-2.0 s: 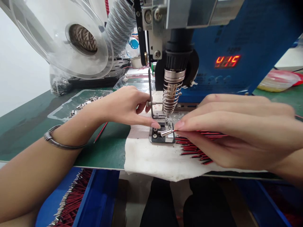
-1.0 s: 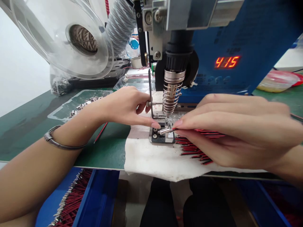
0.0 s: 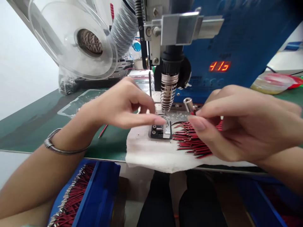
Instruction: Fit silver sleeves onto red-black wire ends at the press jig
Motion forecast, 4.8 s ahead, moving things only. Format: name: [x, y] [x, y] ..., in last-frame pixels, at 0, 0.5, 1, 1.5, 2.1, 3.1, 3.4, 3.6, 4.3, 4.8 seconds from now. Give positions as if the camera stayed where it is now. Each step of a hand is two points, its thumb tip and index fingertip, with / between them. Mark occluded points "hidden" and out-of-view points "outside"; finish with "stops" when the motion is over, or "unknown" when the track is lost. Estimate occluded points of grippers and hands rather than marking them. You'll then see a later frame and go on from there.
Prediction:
red-black wire with silver plug: [193, 112] [193, 153] [221, 192] [107, 105] [112, 128] stops
small silver sleeve: hidden hidden hidden hidden hidden hidden [101, 93] [135, 120] [138, 129] [140, 137]
left hand: [166, 127]/[149, 123] [200, 164]/[188, 183] [187, 184]/[201, 197] [115, 117]/[105, 128] [154, 134]/[135, 149] [99, 111]/[98, 112] [104, 98]/[98, 99] [132, 119]/[129, 123] [134, 144]/[135, 142] [145, 143]/[143, 144]
right hand: [186, 116]/[201, 134] [191, 153]/[195, 162] unknown

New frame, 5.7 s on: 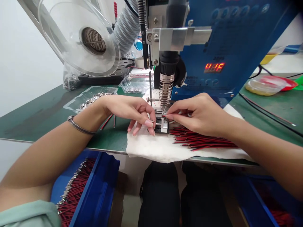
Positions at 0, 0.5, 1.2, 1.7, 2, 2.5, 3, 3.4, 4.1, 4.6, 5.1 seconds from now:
small silver sleeve: [152, 122] [159, 117] [160, 115] stops
left hand: [156, 129]/[152, 129] [164, 124]/[149, 124] [159, 117]/[152, 126] [164, 120]/[149, 126] [165, 119]/[148, 127] [164, 116]/[145, 127] [163, 117]/[147, 129] [163, 117]/[147, 128] [163, 116]/[151, 129] [163, 117]/[153, 128] [158, 116]/[150, 123]

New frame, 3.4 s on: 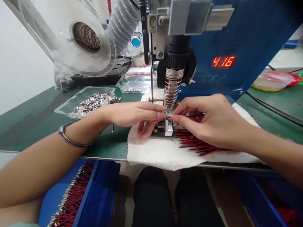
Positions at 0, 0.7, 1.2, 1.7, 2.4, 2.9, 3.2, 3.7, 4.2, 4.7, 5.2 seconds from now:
left hand: [167, 119]/[150, 132] [167, 118]/[154, 133] [167, 119]/[157, 132] [161, 118]/[154, 127] [166, 117]/[148, 134] [165, 118]/[150, 133] [166, 118]/[150, 133] [168, 117]/[149, 130] [166, 118]/[150, 135] [167, 117]/[149, 129] [167, 117]/[149, 125]

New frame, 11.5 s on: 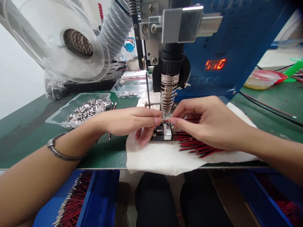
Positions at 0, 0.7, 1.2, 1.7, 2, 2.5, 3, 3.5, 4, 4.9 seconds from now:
left hand: [166, 123]/[149, 131] [166, 120]/[149, 139] [165, 123]/[149, 136] [165, 122]/[150, 131] [165, 122]/[149, 133] [163, 121]/[149, 139] [165, 121]/[149, 139] [165, 122]/[150, 133] [167, 125]/[149, 131] [165, 122]/[151, 130]

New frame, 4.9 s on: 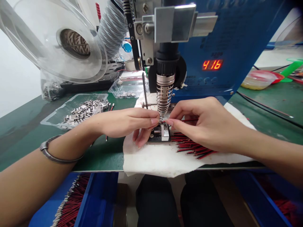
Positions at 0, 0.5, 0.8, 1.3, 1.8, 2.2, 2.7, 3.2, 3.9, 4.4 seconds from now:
left hand: [162, 123]/[148, 131] [164, 125]/[146, 134] [163, 126]/[142, 140] [161, 130]/[140, 144] [163, 128]/[136, 143] [166, 127]/[136, 143] [159, 126]/[140, 139] [160, 126]/[144, 138] stops

